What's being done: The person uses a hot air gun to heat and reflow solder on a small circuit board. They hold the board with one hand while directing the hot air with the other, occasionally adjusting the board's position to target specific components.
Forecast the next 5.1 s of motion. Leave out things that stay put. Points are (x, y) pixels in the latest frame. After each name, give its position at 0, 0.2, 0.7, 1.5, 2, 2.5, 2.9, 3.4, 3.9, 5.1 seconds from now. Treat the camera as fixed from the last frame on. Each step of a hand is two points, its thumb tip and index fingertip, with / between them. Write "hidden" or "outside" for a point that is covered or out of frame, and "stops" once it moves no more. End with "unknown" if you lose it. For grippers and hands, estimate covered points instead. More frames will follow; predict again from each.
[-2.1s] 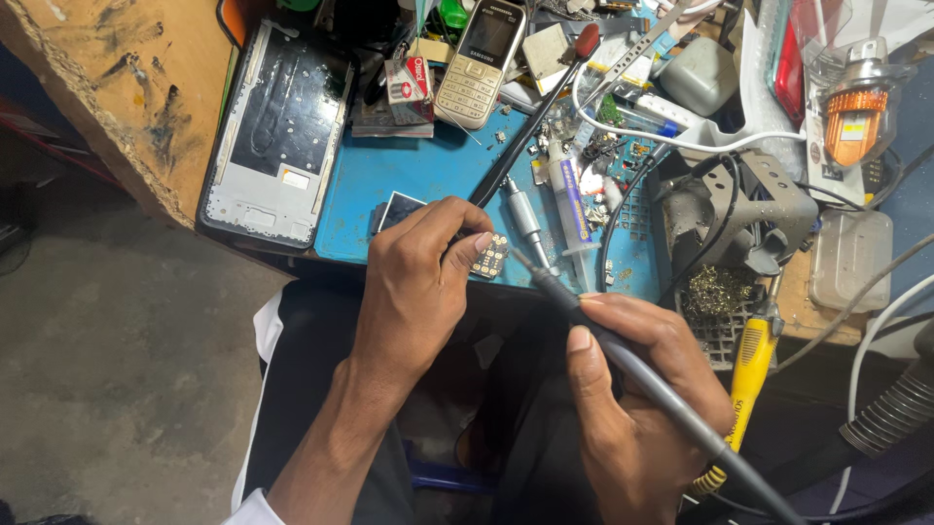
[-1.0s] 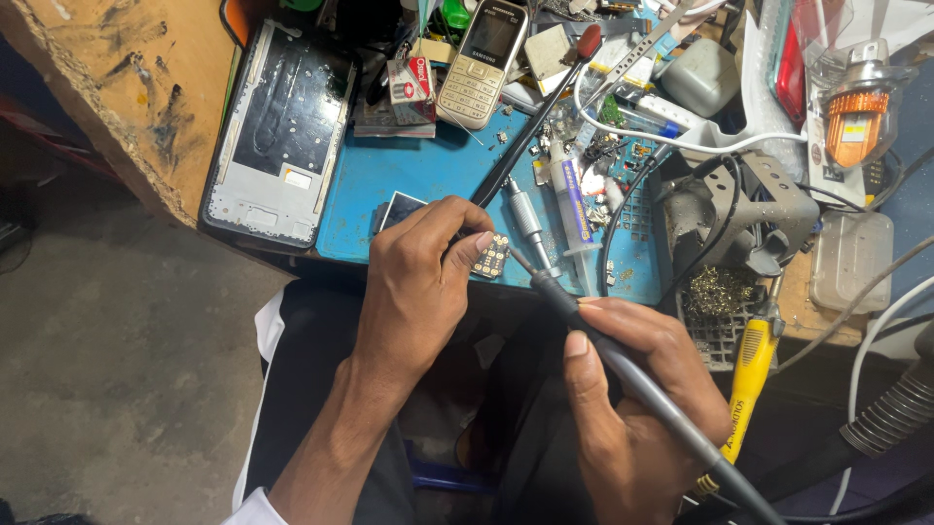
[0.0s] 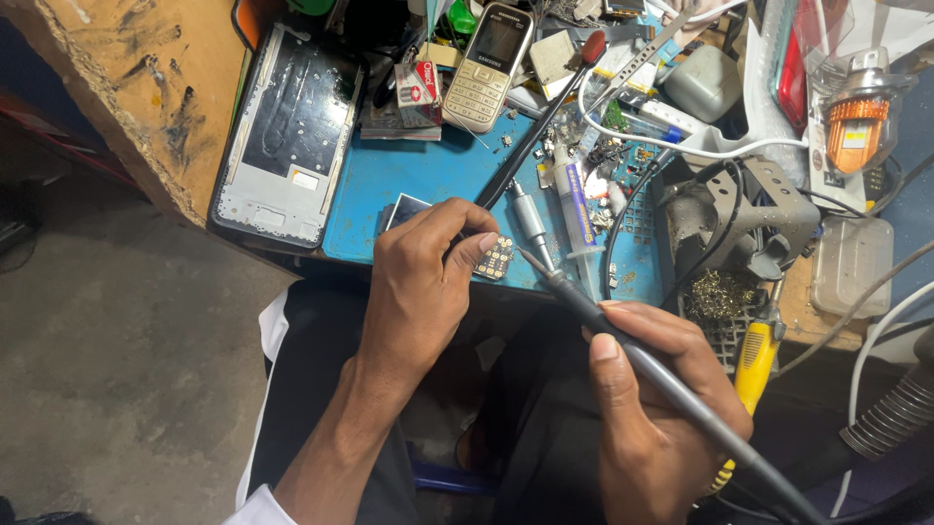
dark grey soldering iron: (657, 373) (672, 376) (665, 376) (688, 374) (680, 375) (683, 375) (679, 370) (647, 351) (636, 349) (627, 354)
left hand: (500, 235)/(494, 234) (500, 236)/(494, 232) (498, 235)/(492, 233) (502, 235)/(492, 235) (505, 243)/(500, 234) (499, 242)/(497, 226) (501, 248)/(506, 231) (543, 304)/(508, 244) (548, 301)/(512, 237) (551, 288)/(534, 279)
right hand: (604, 339)/(616, 317) (615, 339)/(632, 316) (609, 340)/(624, 317) (632, 335)/(648, 316) (624, 338)/(640, 319) (627, 336)/(647, 317) (633, 335)/(653, 311) (576, 319)/(598, 295) (557, 301)/(579, 287) (559, 286)/(578, 286)

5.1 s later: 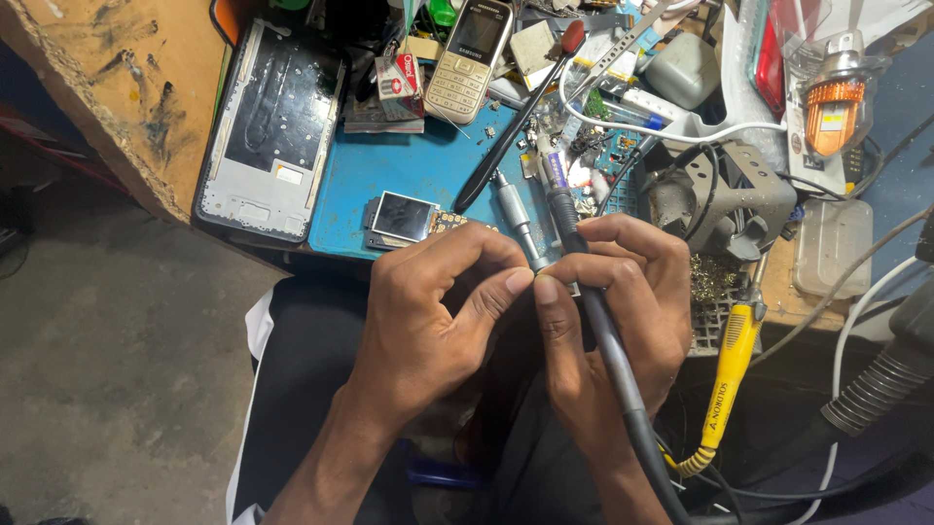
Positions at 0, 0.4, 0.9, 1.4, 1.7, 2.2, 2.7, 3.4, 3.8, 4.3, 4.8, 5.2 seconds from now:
dark grey soldering iron: (609, 338) (606, 338) (604, 338) (624, 324) (627, 326) (664, 333) (642, 340) (636, 370) (629, 370) (621, 369) stops
left hand: (533, 275)/(516, 267) (520, 268)/(513, 268) (524, 280)/(522, 281) (526, 282)/(544, 292) (535, 287)/(549, 291) (471, 241)/(459, 232) (485, 218)/(468, 218) (486, 227)/(467, 226) stops
right hand: (541, 274)/(559, 272) (521, 285)/(558, 253) (533, 282)/(555, 261) (550, 281)/(567, 272) (548, 281)/(566, 271) (609, 277)/(641, 259) (596, 303)/(614, 280) (593, 335)/(608, 321) (584, 334)/(599, 320) (570, 329)/(584, 316) (569, 326)/(577, 313) (564, 327)/(575, 313)

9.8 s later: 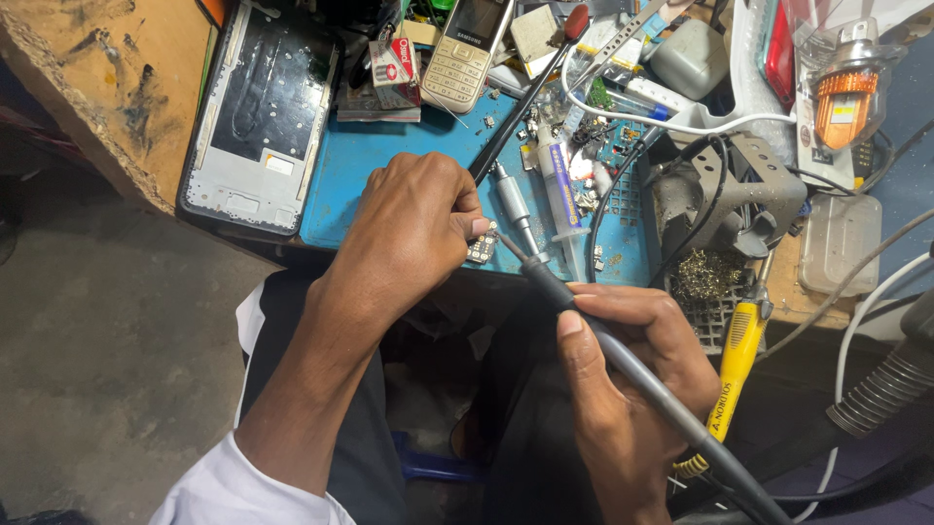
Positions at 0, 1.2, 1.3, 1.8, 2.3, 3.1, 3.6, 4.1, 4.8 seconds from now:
left hand: (482, 220)/(460, 231) (483, 215)/(463, 228) (484, 216)/(464, 231) (484, 216)/(464, 230) (484, 216)/(461, 230) (487, 215)/(464, 224) (485, 215)/(463, 214) (481, 201)/(465, 216) (488, 217)/(468, 219)

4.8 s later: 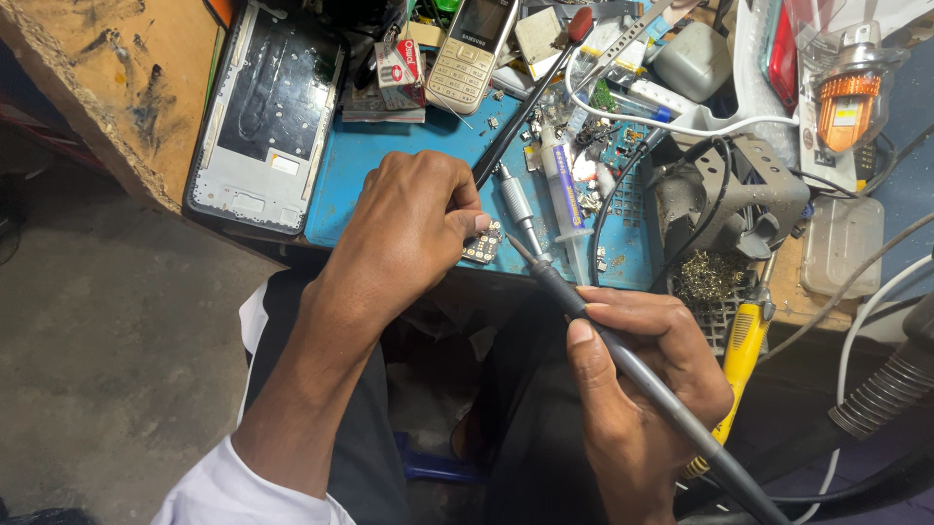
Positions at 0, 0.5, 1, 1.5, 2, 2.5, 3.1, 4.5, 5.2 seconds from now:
dark grey soldering iron: (641, 373) (638, 374) (636, 373) (627, 373) (606, 375) (598, 379) (606, 380) stops
left hand: (489, 219)/(468, 222) (487, 205)/(467, 221) (483, 199)/(464, 219) (485, 194)/(463, 212) (481, 192)/(461, 211) stops
right hand: (581, 325)/(598, 314) (580, 325)/(596, 315) (579, 322)/(595, 312) (570, 322)/(586, 312) (555, 331)/(569, 321) (554, 339)/(571, 333) stops

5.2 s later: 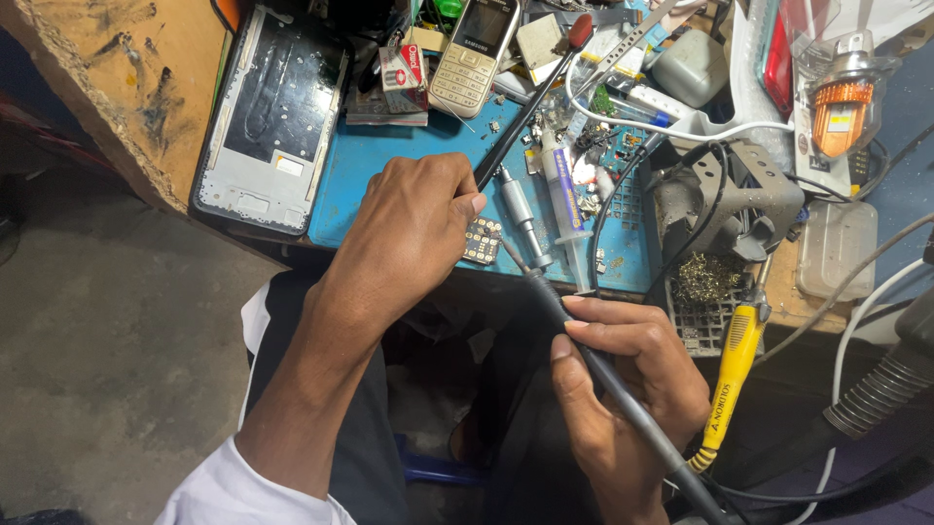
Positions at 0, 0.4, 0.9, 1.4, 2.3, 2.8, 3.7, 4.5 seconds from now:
dark grey soldering iron: (609, 379) (607, 379) (604, 376) (613, 377) (614, 375) (617, 375) (630, 371) (631, 371)
left hand: (480, 195)/(462, 217) (480, 195)/(462, 215) (479, 196)/(461, 216) (479, 191)/(457, 210) (458, 235)/(450, 182) (450, 246)/(448, 154) (447, 235)/(446, 159) (444, 229)/(444, 161)
right hand: (563, 339)/(577, 333) (561, 339)/(575, 330) (559, 336)/(573, 326) (566, 335)/(583, 328) (568, 335)/(586, 325) (569, 335)/(585, 325) (575, 321)/(590, 311) (578, 319)/(592, 312)

